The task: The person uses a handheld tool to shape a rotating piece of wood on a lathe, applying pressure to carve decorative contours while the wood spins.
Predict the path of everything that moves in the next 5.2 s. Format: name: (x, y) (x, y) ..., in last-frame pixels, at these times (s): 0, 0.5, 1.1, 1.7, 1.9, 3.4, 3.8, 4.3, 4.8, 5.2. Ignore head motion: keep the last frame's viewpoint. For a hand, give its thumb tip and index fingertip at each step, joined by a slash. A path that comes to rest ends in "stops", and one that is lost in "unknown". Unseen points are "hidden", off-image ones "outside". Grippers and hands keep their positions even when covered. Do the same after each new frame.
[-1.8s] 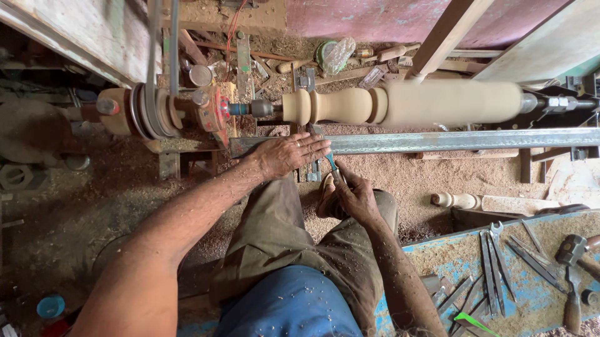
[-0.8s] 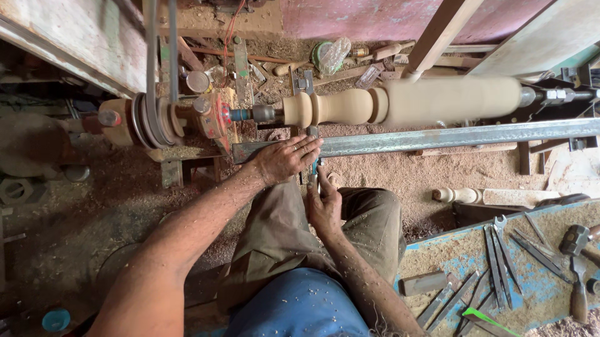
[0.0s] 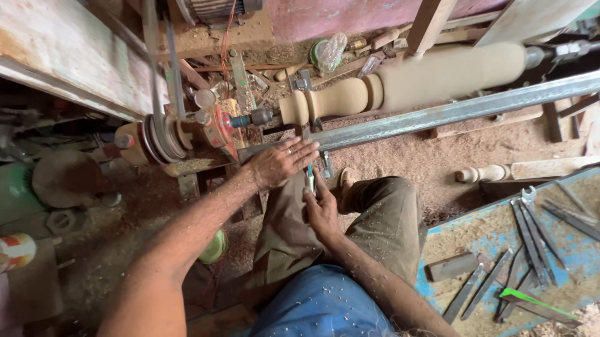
blue-necked turning chisel: (309, 170) (299, 170) (313, 160) (325, 162) (331, 150) (329, 155) (327, 156) stops
left hand: (300, 160)/(316, 151) (295, 160)/(309, 146) (281, 155)/(309, 141) (303, 151)/(321, 137) (300, 155)/(323, 139) (319, 148)/(326, 138) (319, 145)/(327, 135) stops
right hand: (305, 194)/(317, 169) (292, 187)/(304, 165) (315, 179)/(315, 159) (339, 165)/(329, 163) (340, 164)/(333, 146) (338, 171)/(334, 156) (330, 170)/(330, 155) (324, 172)/(325, 153) stops

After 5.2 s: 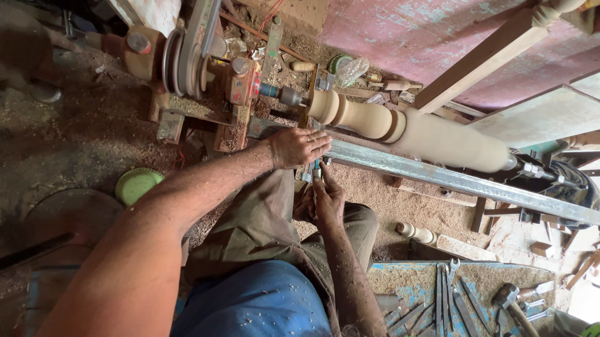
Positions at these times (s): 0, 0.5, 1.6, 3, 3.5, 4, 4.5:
left hand: (319, 152)/(326, 144) (320, 150)/(326, 142) (318, 152)/(322, 142) (303, 147)/(320, 144) (298, 145)/(319, 144) (294, 148)/(317, 146) (290, 144)/(316, 146)

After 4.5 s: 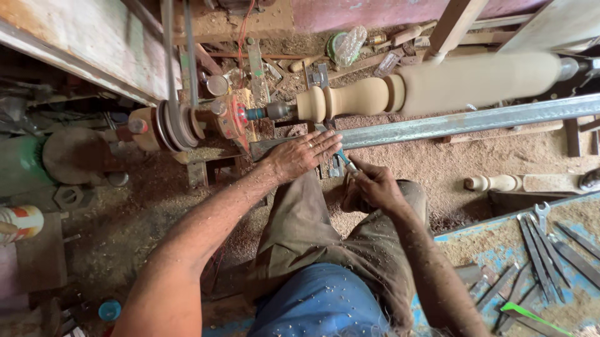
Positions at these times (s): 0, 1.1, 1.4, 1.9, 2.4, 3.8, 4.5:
blue-necked turning chisel: (343, 157) (327, 166) (327, 162) (328, 161) (324, 162) (327, 157) (325, 162)
left hand: (316, 150)/(341, 143) (315, 148)/(330, 142) (316, 152)/(328, 141) (317, 151)/(326, 140) (309, 154)/(322, 143) (304, 151)/(322, 142) (302, 155)/(325, 145)
right hand: (355, 172)/(349, 158) (330, 180)/(331, 165) (329, 176)/(332, 161) (330, 174)/(329, 157) (331, 174)/(330, 160) (333, 171)/(333, 158) (328, 176)/(331, 162)

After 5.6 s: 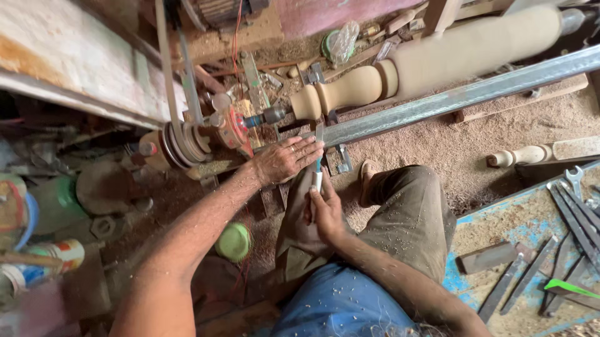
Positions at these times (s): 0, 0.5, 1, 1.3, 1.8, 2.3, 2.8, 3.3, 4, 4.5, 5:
blue-necked turning chisel: (318, 165) (301, 166) (309, 163) (315, 160) (337, 144) (337, 143) (334, 150) (328, 156) (364, 179) (446, 252) (429, 280)
wide flat steel chisel: (500, 288) (500, 288) (500, 288) (500, 288) (500, 288) (500, 288) (500, 288) (500, 288) (500, 288) (500, 288) (497, 303)
left hand: (305, 159)/(320, 150) (302, 157)/(309, 147) (298, 154)/(312, 146) (298, 155)/(315, 143) (300, 146)/(325, 133) (304, 144)/(329, 134) (313, 147)/(326, 135) (317, 144)/(326, 135) (310, 169)/(315, 154) (342, 217)/(333, 225) (363, 230)/(366, 221)
right hand: (311, 192)/(322, 168) (292, 181)/(307, 163) (303, 182)/(313, 163) (314, 181)/(320, 160) (350, 162)/(339, 147) (351, 155)/(345, 139) (344, 163)/(342, 149) (335, 173)/(336, 158) (375, 204)/(374, 187) (442, 276)/(441, 275) (463, 306)/(472, 306)

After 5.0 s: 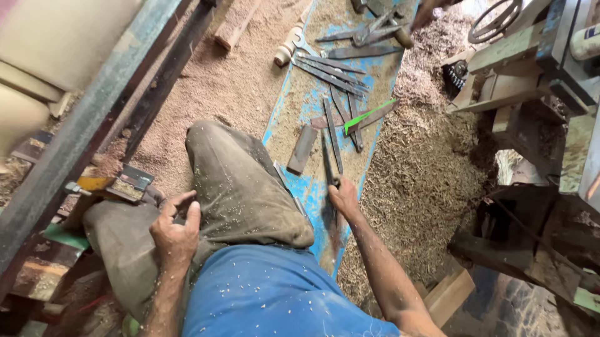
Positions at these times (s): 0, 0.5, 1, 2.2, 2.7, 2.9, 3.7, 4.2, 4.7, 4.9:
wide flat steel chisel: (329, 170) (332, 178) (288, 183) (111, 180) (97, 182) (95, 182) (86, 180) stops
left hand: (194, 203)/(190, 193) (187, 208)/(184, 199) (216, 201)/(229, 201) (77, 206)/(71, 174) (58, 200)/(68, 174) (58, 202)/(65, 175) (58, 200)/(58, 169) (66, 195)/(66, 164) stops
right hand: (330, 184)/(336, 178) (341, 145)/(348, 139) (300, 146)/(300, 164) (134, 196)/(113, 170) (127, 197)/(108, 173) (125, 198)/(107, 174) (113, 209)/(103, 181) (105, 214)/(98, 182) (123, 200)/(109, 174) (114, 207)/(104, 177)

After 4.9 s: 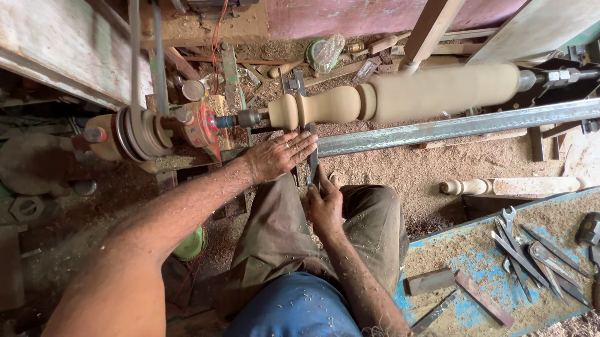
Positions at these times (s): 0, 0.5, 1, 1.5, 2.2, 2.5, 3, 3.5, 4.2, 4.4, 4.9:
wide flat steel chisel: (313, 159) (363, 188) (427, 302) (416, 318) hidden hidden hidden hidden hidden hidden hidden
reddish-brown flat sanding stick: (484, 299) (484, 299) (484, 299) (509, 295) (357, 187) (310, 120) (284, 107) (285, 106) (284, 89) stops
left hand: (296, 155)/(314, 144) (296, 157)/(310, 144) (283, 237)/(277, 233) (310, 236)/(313, 223) (361, 190)/(355, 161) (303, 106)/(296, 93) (281, 92)/(271, 83) (287, 105)/(271, 86) (287, 93)/(271, 73) stops
right hand: (309, 186)/(319, 165) (358, 218)/(371, 198) (426, 311)/(416, 314) (514, 312)/(519, 299) (372, 192)/(378, 172) (319, 127)/(309, 110) (301, 126)/(301, 102) (309, 123)/(305, 105) (315, 95)/(309, 92) (308, 94)/(302, 90) (305, 96)/(302, 90)

